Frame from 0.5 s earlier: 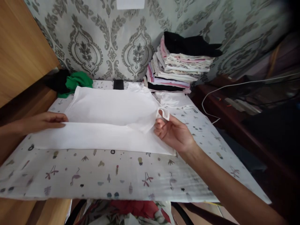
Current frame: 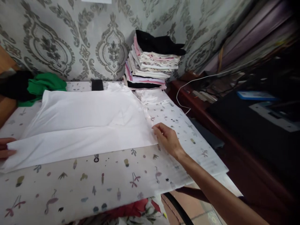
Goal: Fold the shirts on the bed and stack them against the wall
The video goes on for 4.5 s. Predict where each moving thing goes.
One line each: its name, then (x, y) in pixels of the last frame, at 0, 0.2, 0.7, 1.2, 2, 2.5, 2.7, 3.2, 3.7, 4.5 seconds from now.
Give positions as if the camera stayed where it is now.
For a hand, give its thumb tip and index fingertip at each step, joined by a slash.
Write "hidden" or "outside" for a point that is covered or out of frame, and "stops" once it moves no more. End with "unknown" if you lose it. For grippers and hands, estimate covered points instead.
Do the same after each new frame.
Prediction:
white T-shirt: (88, 124) (87, 125) (94, 125) (96, 127) (84, 125) (88, 123) (85, 121) (90, 121) (88, 120) (99, 129)
right hand: (152, 126)/(151, 130) (150, 135)/(153, 138) (151, 133)/(154, 138) (153, 137)/(154, 139) (156, 139)/(153, 132) (155, 135)/(151, 131) (154, 137)/(153, 132) (158, 138)/(155, 132) (158, 133)/(153, 133) (123, 87)/(118, 81)

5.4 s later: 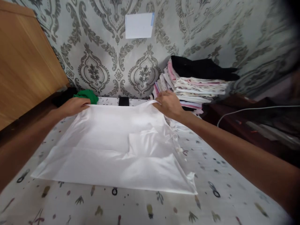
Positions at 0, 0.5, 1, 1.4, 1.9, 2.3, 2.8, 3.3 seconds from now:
white T-shirt: (117, 144) (109, 157) (113, 154) (118, 155) (114, 158) (119, 158) (115, 159) (117, 159)
left hand: (89, 106)/(88, 108) (87, 148)/(89, 150) (159, 187)/(164, 173) (152, 201)/(148, 204) (151, 186)/(146, 182) (136, 171)/(135, 174) (138, 180)/(136, 180) (131, 181)/(129, 184)
right hand: (154, 102)/(156, 105) (165, 189)/(163, 183) (173, 141)/(175, 142) (176, 150)/(177, 149) (184, 199)/(174, 188) (194, 202)/(177, 185) (181, 198)/(172, 182) (185, 200)/(173, 189)

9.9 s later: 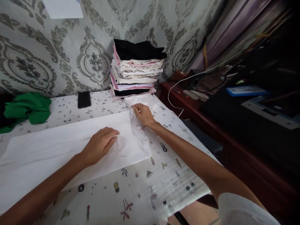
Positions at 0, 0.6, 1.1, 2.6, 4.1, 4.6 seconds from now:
white T-shirt: (75, 152) (76, 150) (75, 153) (76, 153) (78, 153) (93, 147)
left hand: (117, 136)/(120, 136) (117, 133)/(118, 127) (117, 123)/(120, 122) (106, 114)/(110, 114) (115, 112)/(123, 106) (44, 132)/(50, 127)
right hand: (134, 107)/(130, 108) (140, 112)/(136, 113) (128, 113)/(129, 115) (129, 111)/(130, 112) (141, 126)/(136, 124) (117, 118)/(119, 112)

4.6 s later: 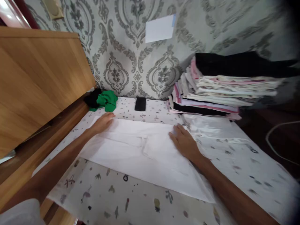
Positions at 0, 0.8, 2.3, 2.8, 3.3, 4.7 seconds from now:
white T-shirt: (138, 149) (139, 149) (135, 148) (134, 148) stops
left hand: (112, 120)/(116, 118) (94, 124)/(91, 122) (103, 114)/(99, 116) unknown
right hand: (170, 133)/(172, 127) (94, 133)/(95, 128) (174, 129)/(172, 126) (166, 132)/(171, 125) (165, 134)/(167, 127) (121, 141)/(122, 131)

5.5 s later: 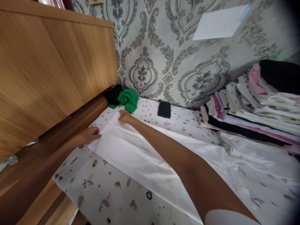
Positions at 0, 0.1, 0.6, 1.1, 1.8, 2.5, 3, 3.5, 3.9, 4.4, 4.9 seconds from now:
white T-shirt: (157, 159) (156, 160) (154, 158) (173, 166) (180, 171) (184, 174) (179, 171) (176, 173) (176, 172) (176, 170) (177, 170)
left hand: (102, 136)/(96, 136) (103, 138)/(97, 137) (105, 136)/(103, 135) (133, 152)/(132, 152) (153, 177)/(154, 174) (175, 203)/(169, 192) (174, 201)/(171, 167) (153, 125)/(155, 123) (151, 126)/(150, 126) (149, 122)/(147, 122) (149, 130)/(150, 123)
right hand: (118, 118)/(118, 115) (117, 118)/(119, 116) (118, 115)/(117, 111) (142, 118)/(141, 114) (165, 134)/(164, 130) (178, 137)/(173, 135) (161, 144)/(160, 135) (174, 137)/(174, 134) (176, 138)/(177, 138) (175, 133)/(173, 131) (151, 154)/(151, 141)

